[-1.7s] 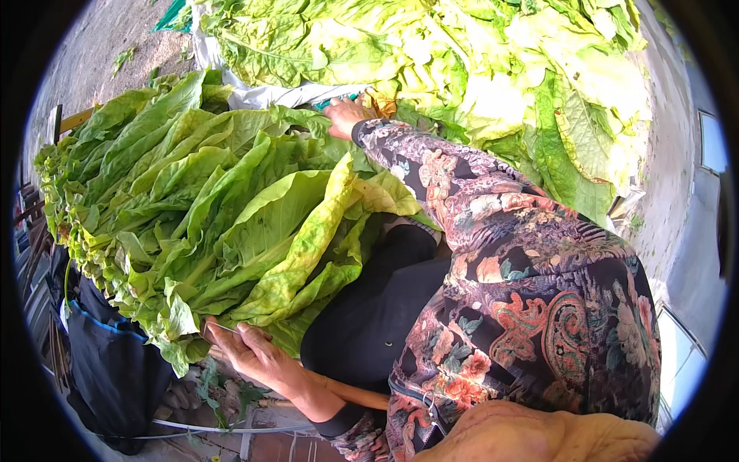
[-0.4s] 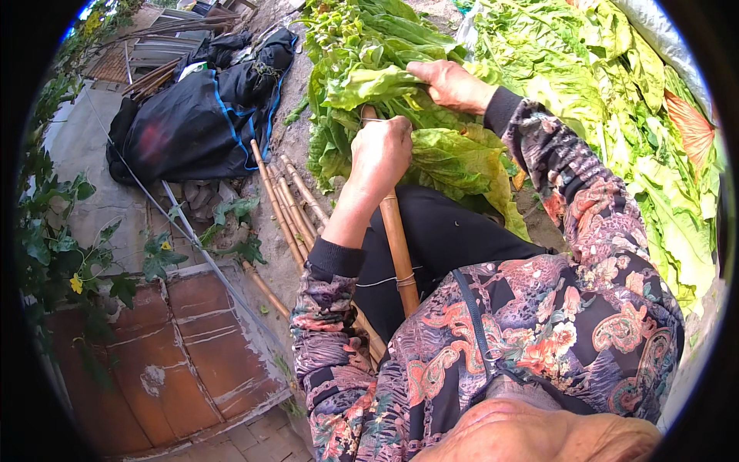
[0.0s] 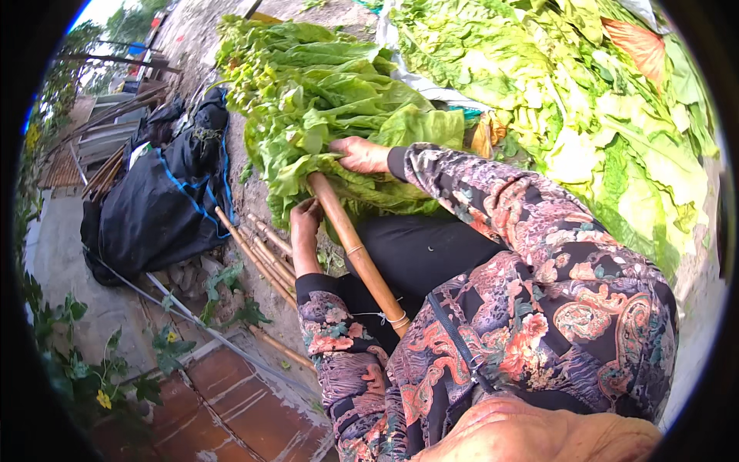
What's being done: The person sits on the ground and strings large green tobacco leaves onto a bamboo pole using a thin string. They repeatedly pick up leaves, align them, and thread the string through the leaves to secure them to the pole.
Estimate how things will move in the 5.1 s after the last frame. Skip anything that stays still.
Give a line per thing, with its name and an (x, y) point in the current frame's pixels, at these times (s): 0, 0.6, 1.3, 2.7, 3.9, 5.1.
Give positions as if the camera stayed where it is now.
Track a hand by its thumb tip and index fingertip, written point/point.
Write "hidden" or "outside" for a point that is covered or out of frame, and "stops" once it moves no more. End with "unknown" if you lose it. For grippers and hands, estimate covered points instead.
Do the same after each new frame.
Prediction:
bamboo pole strung with tobacco leaves: (323, 191) (312, 212) (314, 216) (323, 199) (305, 214) (335, 193)
thin white string: (314, 206) (316, 207) (317, 203) (308, 212) (304, 221) (372, 211)
yellow-green tobacco leaf bunch: (387, 133) (400, 154) stops
broad green tobacco leaf bunch: hidden (660, 169) (658, 156) (458, 156) (468, 163) (468, 163)
long pale green tobacco leaf bunch: hidden (596, 188) (596, 188) (596, 188) (619, 186) (349, 105)
left hand: (306, 204)/(308, 202) (333, 219)/(336, 211) (335, 212)/(339, 205) (310, 211)/(315, 207) (299, 216)/(304, 209) (413, 237)/(408, 233)
right hand: (330, 162)/(317, 161) (619, 148)/(618, 133) (617, 134)/(614, 123) (334, 216)/(321, 200) (609, 134)/(599, 140) (398, 111)/(375, 91)

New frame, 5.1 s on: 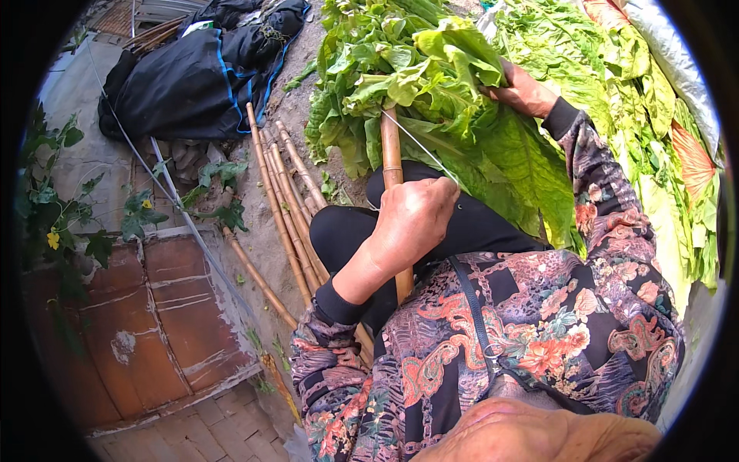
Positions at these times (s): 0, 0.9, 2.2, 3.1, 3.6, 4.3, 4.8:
bamboo pole strung with tobacco leaves: (389, 129) (389, 129) (311, 247) (407, 104) (423, 121) (417, 134) (414, 124)
thin white string: (425, 150) (372, 169) hidden hidden (454, 189) (239, 209) (195, 231)
long pale green tobacco leaf bunch: (450, 64) (457, 101) (455, 261) hidden hidden hidden hidden
left hand: (446, 190)/(443, 185) (378, 171)/(376, 171) (325, 289)/(318, 270) (417, 142)/(419, 141) (463, 188)/(439, 177) (212, 253)/(221, 238) (178, 247)/(175, 244)
right hand: (482, 93)/(472, 67) (405, 111)/(406, 91) (499, 371)/(504, 369) (542, 349)/(535, 356) (445, 219)/(459, 174) (452, 204)/(438, 163) (440, 192)/(434, 187)

